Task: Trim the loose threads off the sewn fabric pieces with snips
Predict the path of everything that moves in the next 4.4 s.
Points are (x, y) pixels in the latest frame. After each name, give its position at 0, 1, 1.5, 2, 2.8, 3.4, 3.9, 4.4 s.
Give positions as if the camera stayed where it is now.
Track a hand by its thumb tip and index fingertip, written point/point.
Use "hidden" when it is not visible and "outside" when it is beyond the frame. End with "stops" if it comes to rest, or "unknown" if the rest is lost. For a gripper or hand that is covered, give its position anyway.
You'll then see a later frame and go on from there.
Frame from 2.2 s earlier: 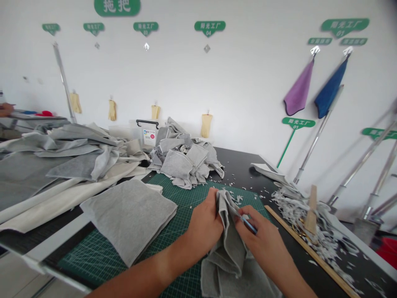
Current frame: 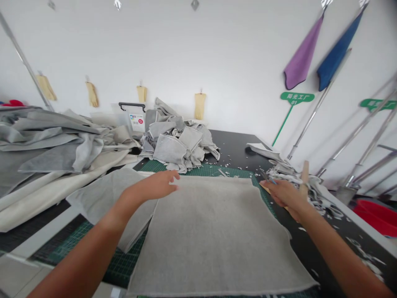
gray sewn fabric piece: (214, 236) (212, 227) (216, 221) (218, 211) (214, 218) stops
blue-handled thread snips: hidden hidden (306, 233) (254, 196) (216, 169) hidden hidden hidden
left hand: (177, 187)/(180, 181) (196, 272)/(205, 266) (184, 229)/(190, 228) (191, 159)/(195, 161) (207, 172)/(210, 173) (202, 170)/(204, 172) stops

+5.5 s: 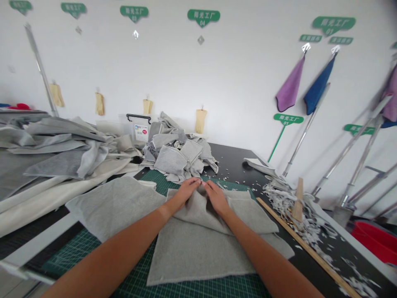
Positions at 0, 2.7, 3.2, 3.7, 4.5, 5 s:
gray sewn fabric piece: (212, 233) (211, 233) (212, 232) (212, 225) (213, 233) (214, 238)
blue-handled thread snips: hidden hidden (209, 188) (226, 193) (255, 199) (258, 204)
left hand: (201, 182)/(203, 184) (201, 182)/(204, 184) (197, 178)/(198, 180) (189, 161)/(190, 162) (163, 196)/(167, 194) (219, 198)/(221, 198)

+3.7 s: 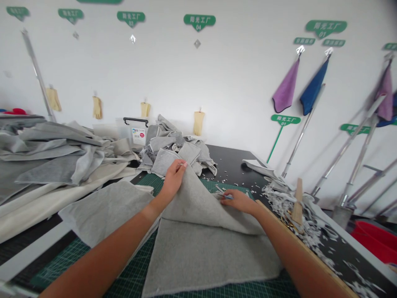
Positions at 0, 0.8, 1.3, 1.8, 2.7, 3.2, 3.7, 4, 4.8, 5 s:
gray sewn fabric piece: (211, 230) (211, 239) (213, 243) (215, 245) (220, 243) stops
blue-handled thread snips: (225, 196) (254, 202) (258, 207) (260, 206) (252, 204) (249, 209) (266, 203) (262, 205) stops
left hand: (186, 165)/(187, 166) (160, 202)/(164, 199) (218, 202)/(219, 202) (230, 208)/(227, 204) (237, 208)/(240, 207) (241, 214)/(241, 213) (240, 207)/(238, 214) (241, 206)/(242, 207) (241, 208)/(238, 210) (239, 208)/(237, 211)
right hand: (223, 201)/(223, 200) (252, 205)/(254, 205) (254, 210)/(256, 209) (256, 206)/(256, 207) (250, 205)/(256, 215) (252, 208)/(264, 221) (258, 205)/(257, 209) (255, 209)/(255, 212) (254, 206)/(255, 209) (253, 204)/(252, 207)

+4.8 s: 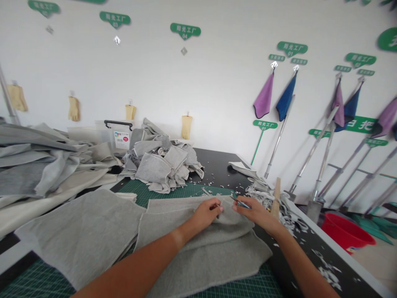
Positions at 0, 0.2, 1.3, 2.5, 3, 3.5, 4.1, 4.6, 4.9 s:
blue-handled thread snips: (241, 204) (241, 203) (234, 207) (231, 208) (231, 208) (230, 208) (228, 201) (232, 206) (238, 207)
left hand: (224, 209)/(221, 211) (222, 209)/(220, 212) (221, 206)/(222, 211) (221, 207)/(221, 212) (220, 207)/(219, 213) (221, 206)/(220, 213) (221, 206)/(220, 212) (219, 202)/(220, 206) (219, 191)/(222, 193)
right hand: (235, 206)/(236, 209) (234, 204)/(234, 207) (229, 207)/(228, 210) (227, 207)/(228, 213) (225, 207)/(230, 215) (225, 207)/(227, 214) (229, 200)/(232, 212) (228, 208)/(230, 214) (233, 209)/(233, 215)

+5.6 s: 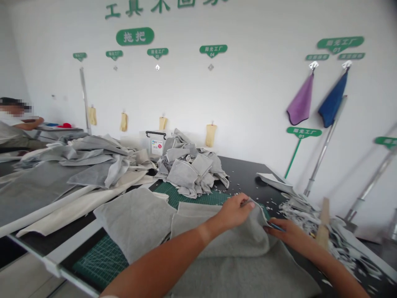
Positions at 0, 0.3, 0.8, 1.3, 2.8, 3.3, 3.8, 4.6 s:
gray sewn fabric piece: (236, 257) (234, 259) (230, 256) (230, 245) (213, 238) (206, 259) (188, 250) (187, 258)
blue-handled thread snips: (273, 226) (274, 227) (275, 230) (266, 224) (307, 183) (269, 213) (270, 214) (272, 216)
left hand: (253, 205)/(252, 206) (252, 209)/(250, 208) (252, 205)/(252, 205) (252, 165)/(255, 165) (154, 133)/(148, 135) (179, 174)/(182, 171) (264, 221)/(261, 209) (258, 214)/(259, 215)

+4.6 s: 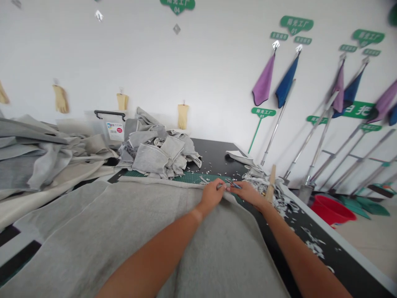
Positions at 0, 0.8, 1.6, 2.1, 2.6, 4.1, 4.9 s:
blue-handled thread snips: (235, 185) hidden (229, 189) hidden hidden (226, 188) hidden

